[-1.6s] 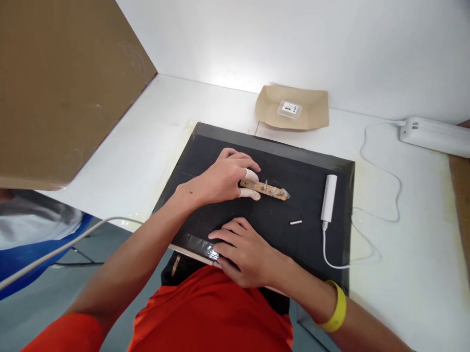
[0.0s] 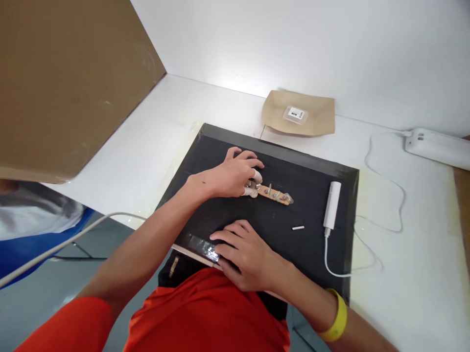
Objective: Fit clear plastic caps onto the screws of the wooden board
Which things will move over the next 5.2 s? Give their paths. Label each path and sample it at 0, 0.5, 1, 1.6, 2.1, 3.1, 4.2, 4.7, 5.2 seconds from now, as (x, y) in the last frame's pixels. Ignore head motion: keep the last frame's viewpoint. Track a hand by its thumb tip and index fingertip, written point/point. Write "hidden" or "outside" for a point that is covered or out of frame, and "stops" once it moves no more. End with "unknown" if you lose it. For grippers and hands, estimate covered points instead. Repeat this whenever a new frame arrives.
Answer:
clear plastic cap: (253, 184) hidden hidden (252, 175) (245, 172) (231, 167) (233, 166) (227, 167) (225, 168)
left hand: (251, 190)/(255, 186) (252, 191)/(254, 179) (243, 175)/(247, 176) (247, 170)/(249, 171) (232, 163)/(245, 165) (224, 169)/(231, 166) (233, 173)/(235, 164) (231, 175)/(227, 166) (229, 177)/(224, 164)

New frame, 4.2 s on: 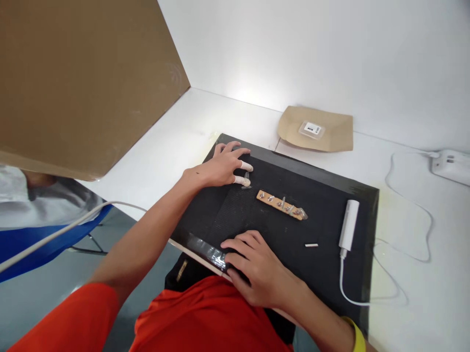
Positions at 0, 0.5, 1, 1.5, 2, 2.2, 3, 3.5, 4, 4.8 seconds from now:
clear plastic cap: (247, 175) (242, 176) (239, 177) (239, 177) (240, 177) (247, 176) (271, 197) (273, 196) (282, 200) (282, 201)
left hand: (247, 182)/(249, 173) (245, 184)/(241, 175) (243, 186)/(239, 173) (243, 181)/(238, 176) (241, 181)/(238, 176) (249, 181)/(246, 176) (263, 196)/(274, 195) (264, 204)/(278, 190) (279, 210)/(281, 197) (277, 205)/(279, 201)

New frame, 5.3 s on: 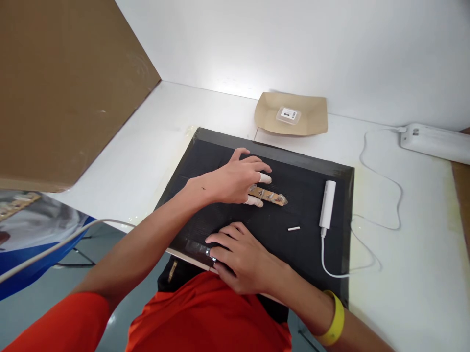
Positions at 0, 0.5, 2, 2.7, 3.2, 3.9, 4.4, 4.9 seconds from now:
left hand: (258, 199)/(268, 184) (258, 192)/(267, 186) (253, 189)/(265, 194) (265, 200)/(262, 192) (262, 192)/(261, 191) (266, 203)/(263, 192) (260, 196)/(263, 190) (263, 201)/(264, 191)

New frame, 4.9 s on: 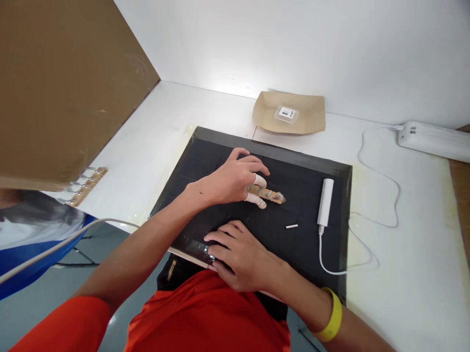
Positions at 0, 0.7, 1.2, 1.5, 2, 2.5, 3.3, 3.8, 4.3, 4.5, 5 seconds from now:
clear plastic cap: hidden hidden (262, 185) (262, 185) hidden hidden (252, 185) stops
left hand: (261, 199)/(262, 189) (259, 193)/(261, 189) (261, 193)/(272, 177) (258, 193)/(271, 177) (260, 197)/(269, 181) (259, 196)/(269, 181) (8, 250)/(159, 180) unknown
right hand: (212, 263)/(211, 256) (213, 263)/(211, 256) (213, 264)/(211, 257) (213, 263)/(211, 256) (212, 263)/(210, 256) (212, 264)/(211, 255) (220, 245)/(209, 239) (165, 224)/(163, 191) (239, 203)/(245, 169) (267, 196)/(275, 170) (284, 245)/(299, 236)

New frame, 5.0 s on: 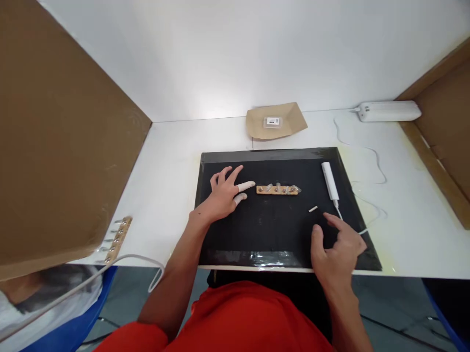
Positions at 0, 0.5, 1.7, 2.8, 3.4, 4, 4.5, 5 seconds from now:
clear plastic cap: hidden hidden (238, 178) (238, 177) (252, 184) (260, 187) stops
left hand: (242, 193)/(252, 183) (241, 194)/(242, 183) (243, 184)/(238, 176) (244, 183)/(237, 178) (258, 191)/(253, 184) (265, 195)/(261, 187) (266, 194)/(263, 185) (266, 197)/(264, 184)
right hand: (316, 225)/(323, 214) (312, 226)/(317, 218) (305, 232)/(308, 223) (303, 233)/(305, 223) stops

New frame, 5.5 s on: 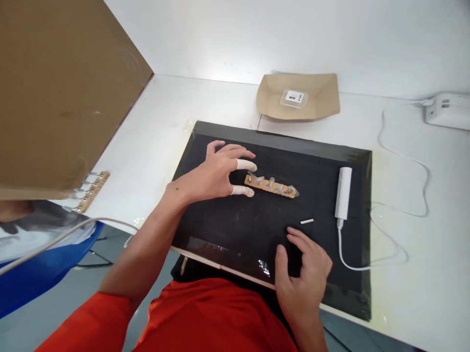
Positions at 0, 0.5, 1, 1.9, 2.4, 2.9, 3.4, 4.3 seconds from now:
clear plastic cap: (251, 175) (252, 176) (252, 177) (252, 176) (251, 174) (248, 178) (229, 169) (230, 165)
left hand: (250, 192)/(254, 173) (253, 190)/(266, 176) (257, 188)/(263, 177) (258, 195)/(263, 171) (236, 193)/(255, 165) (241, 190)/(252, 174) (231, 178)/(227, 169) (232, 174)/(228, 164)

